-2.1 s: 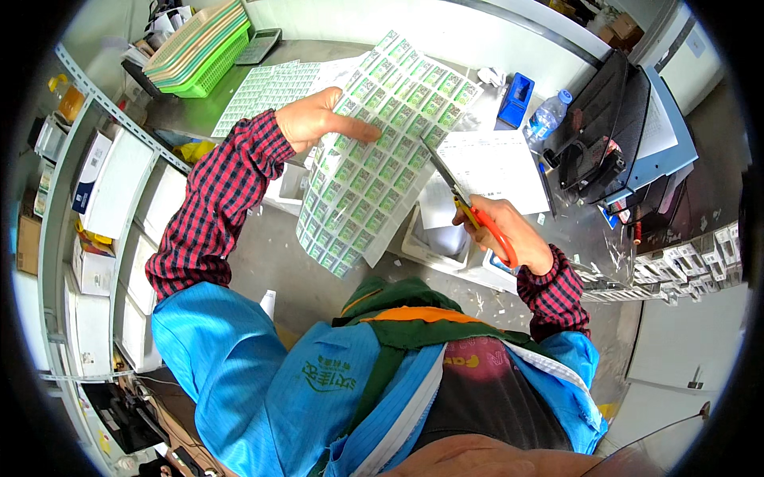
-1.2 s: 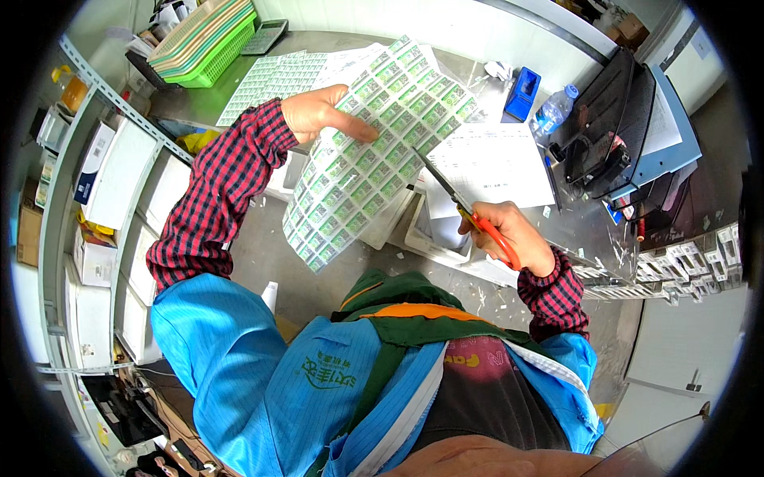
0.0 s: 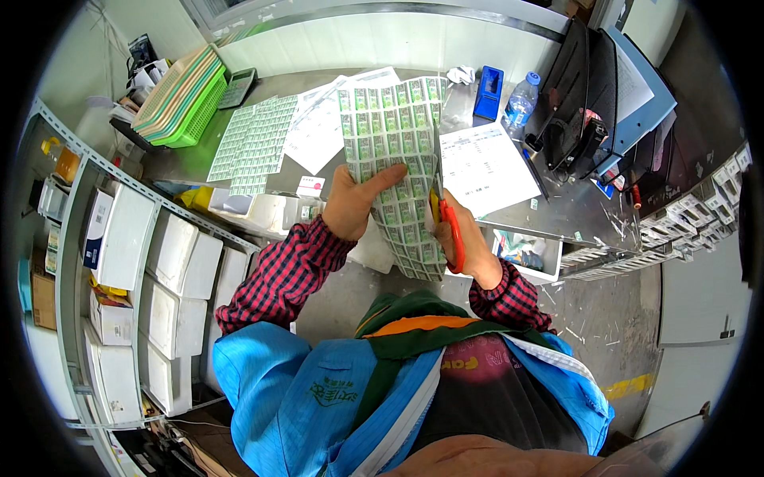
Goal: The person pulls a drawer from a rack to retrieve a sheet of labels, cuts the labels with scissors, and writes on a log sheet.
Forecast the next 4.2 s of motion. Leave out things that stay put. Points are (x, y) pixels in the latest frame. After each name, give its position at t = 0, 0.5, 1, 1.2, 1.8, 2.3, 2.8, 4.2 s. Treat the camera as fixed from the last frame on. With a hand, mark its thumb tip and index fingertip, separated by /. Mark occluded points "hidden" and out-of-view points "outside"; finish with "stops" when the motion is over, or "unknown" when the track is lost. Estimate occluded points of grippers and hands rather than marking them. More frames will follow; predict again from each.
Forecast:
red and yellow scissors: (443, 205) (437, 215) (440, 221) (444, 216) (449, 203) (446, 159) (419, 107) (438, 131)
green label sheet: (394, 169) (392, 177) (393, 180) (399, 184) (402, 177) (395, 157) (377, 125) (330, 156)
left hand: (400, 174)/(404, 156) (399, 179)/(403, 162) (400, 184)/(404, 166) (405, 186)/(408, 168) (407, 180)/(413, 163) (402, 151)/(405, 137) (380, 113)/(384, 101) (306, 140)/(316, 138)
right hand: (432, 225)/(434, 212) (427, 230)/(432, 219) (426, 234)/(429, 225) (429, 222)/(431, 220) (433, 209)/(432, 212) (433, 160)/(428, 170) (410, 106)/(410, 135) (385, 191)/(386, 136)

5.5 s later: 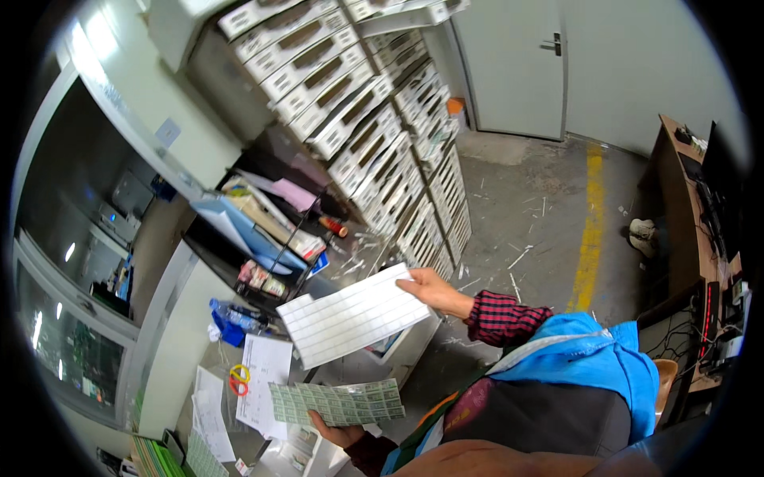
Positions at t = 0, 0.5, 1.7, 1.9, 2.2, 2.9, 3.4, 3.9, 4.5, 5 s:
green label sheet: (338, 402) (410, 336) (491, 271) (491, 280) (493, 283) (425, 401) outside (251, 405) (260, 408) (261, 408)
narrow green label strip: (355, 316) (488, 188) (408, 6) (398, 9) hidden hidden hidden hidden hidden hidden
blue-capped pen: (277, 337) (277, 337) (277, 337) (277, 337) (277, 337) (277, 337) (277, 337) (242, 319) (267, 375) (267, 374)
left hand: (309, 412)/(313, 394) (379, 339)/(384, 323) (476, 282)/(464, 277) (475, 289)/(464, 283) (476, 296)/(466, 288) (417, 418)/(413, 405) outside (269, 428)/(267, 414) (280, 426)/(273, 418) (279, 425)/(273, 419)
right hand: (400, 282)/(393, 282) (538, 201)/(529, 198) (431, 3)/(417, 4) outside/(412, 5) (404, 9)/(400, 12) (358, 345)/(351, 344) (296, 327)/(289, 319) (241, 346)/(244, 344) (268, 398)/(268, 395) (271, 397)/(268, 394)

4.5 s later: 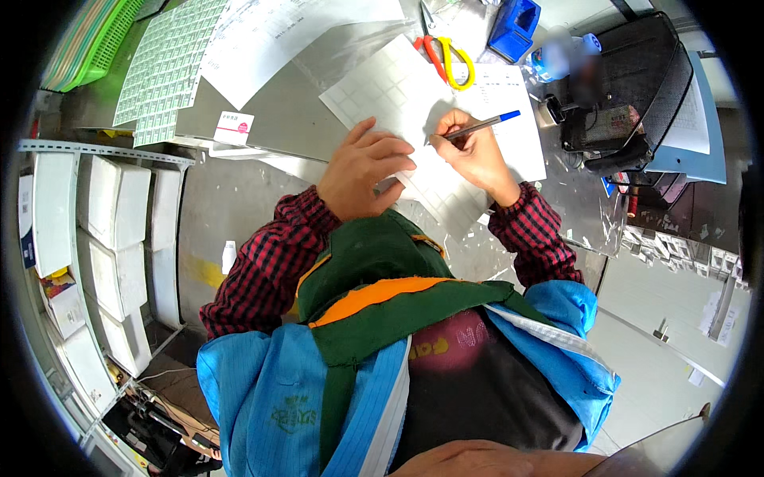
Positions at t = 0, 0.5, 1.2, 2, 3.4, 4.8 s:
blue-capped pen: (475, 126) (476, 125) (484, 130) (556, 132) (554, 204) (564, 250)
left hand: (393, 181)/(408, 170) (394, 180)/(406, 168) (391, 182)/(405, 168) (360, 141)/(390, 135) (318, 85)/(305, 63) (346, 99)/(343, 81)
right hand: (434, 139)/(441, 138) (437, 141)/(443, 138) (444, 136)/(452, 135) (527, 110)/(522, 114) (557, 165)/(555, 155) (584, 229)/(585, 226)

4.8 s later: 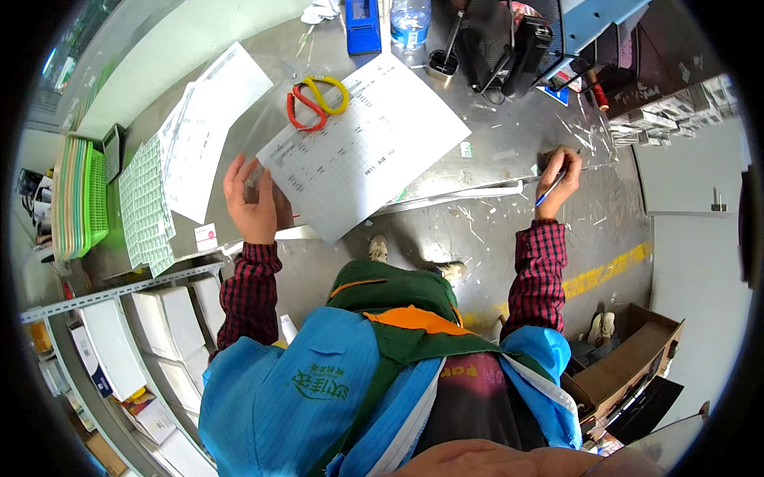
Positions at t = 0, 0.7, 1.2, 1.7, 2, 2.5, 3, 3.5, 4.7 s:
blue-capped pen: (550, 188) (528, 277) hidden hidden hidden hidden hidden hidden hidden
left hand: (267, 173)/(256, 161) (539, 212)/(545, 207) (632, 216)/(636, 213) (730, 163)/(736, 157) unknown
right hand: (560, 155)/(560, 152) (529, 261)/(526, 258) (568, 261)/(562, 259) (595, 219)/(591, 218) (605, 219)/(601, 218) (614, 231)/(608, 227) (617, 239)/(612, 237) (612, 232)/(608, 230) (598, 245)/(595, 240)

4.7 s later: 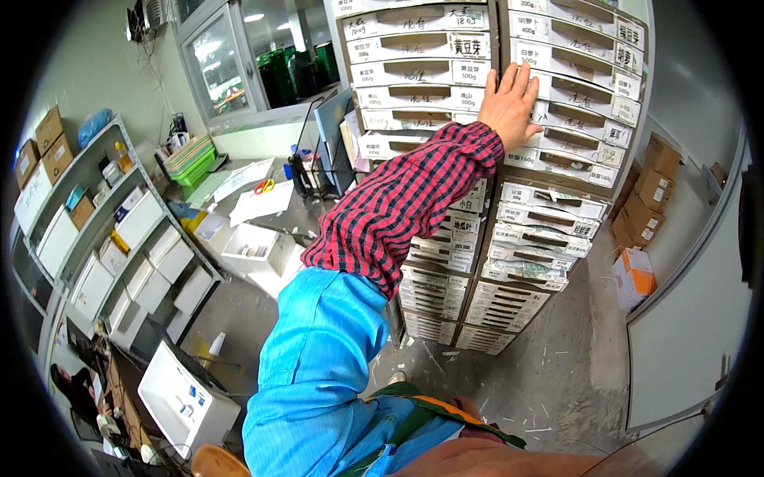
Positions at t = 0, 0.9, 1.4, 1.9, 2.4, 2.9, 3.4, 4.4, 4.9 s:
white labeled drawer: (420, 120) (420, 120) (420, 120) (435, 117) (416, 146) (408, 176) stops
large green label sheet: hidden hidden hidden hidden (418, 133) (418, 133) (407, 106) (314, 72) (236, 144)
left hand: (542, 128)/(539, 82) (460, 217)/(476, 180) (425, 189)/(439, 149) (417, 115)/(419, 109) (372, 168)/(379, 156) (366, 163)/(378, 128) (376, 109)/(383, 106) (228, 57)/(228, 53) (168, 151)/(169, 148)
right hand: (450, 405)/(452, 401) (430, 405)/(434, 404) (434, 386)/(431, 388) (397, 371)/(394, 375) (437, 356)/(431, 361) (428, 331)/(430, 330) (430, 335)/(432, 338) (407, 330)/(407, 336) (366, 291)/(362, 295)

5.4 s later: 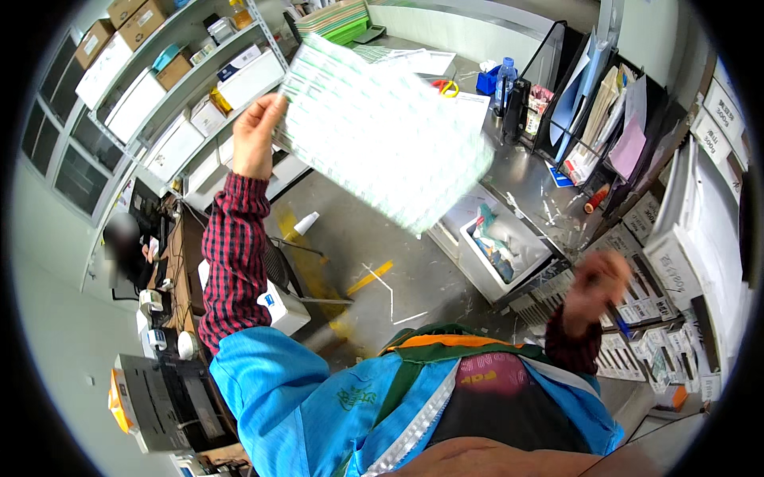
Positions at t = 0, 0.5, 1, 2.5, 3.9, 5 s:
red and yellow scissors: (444, 87) (444, 87) (444, 87) (446, 85) (392, 175) (386, 160)
blue-capped pen: (616, 317) (445, 190) (449, 115) hidden (456, 107) (456, 107)
large green label sheet: (382, 131) (382, 173) (402, 108) (406, 107) (409, 118) (412, 129)
left hand: (278, 105)/(284, 100) (330, 133)/(338, 129) (386, 144)/(389, 141) (392, 135)/(397, 139) (394, 145)/(401, 151) (387, 162)/(395, 167)
right hand: (585, 265)/(588, 246) (423, 199)/(434, 199) (428, 117)/(434, 126) (446, 89)/(454, 91) (383, 180)/(387, 188) (386, 157)/(378, 181)

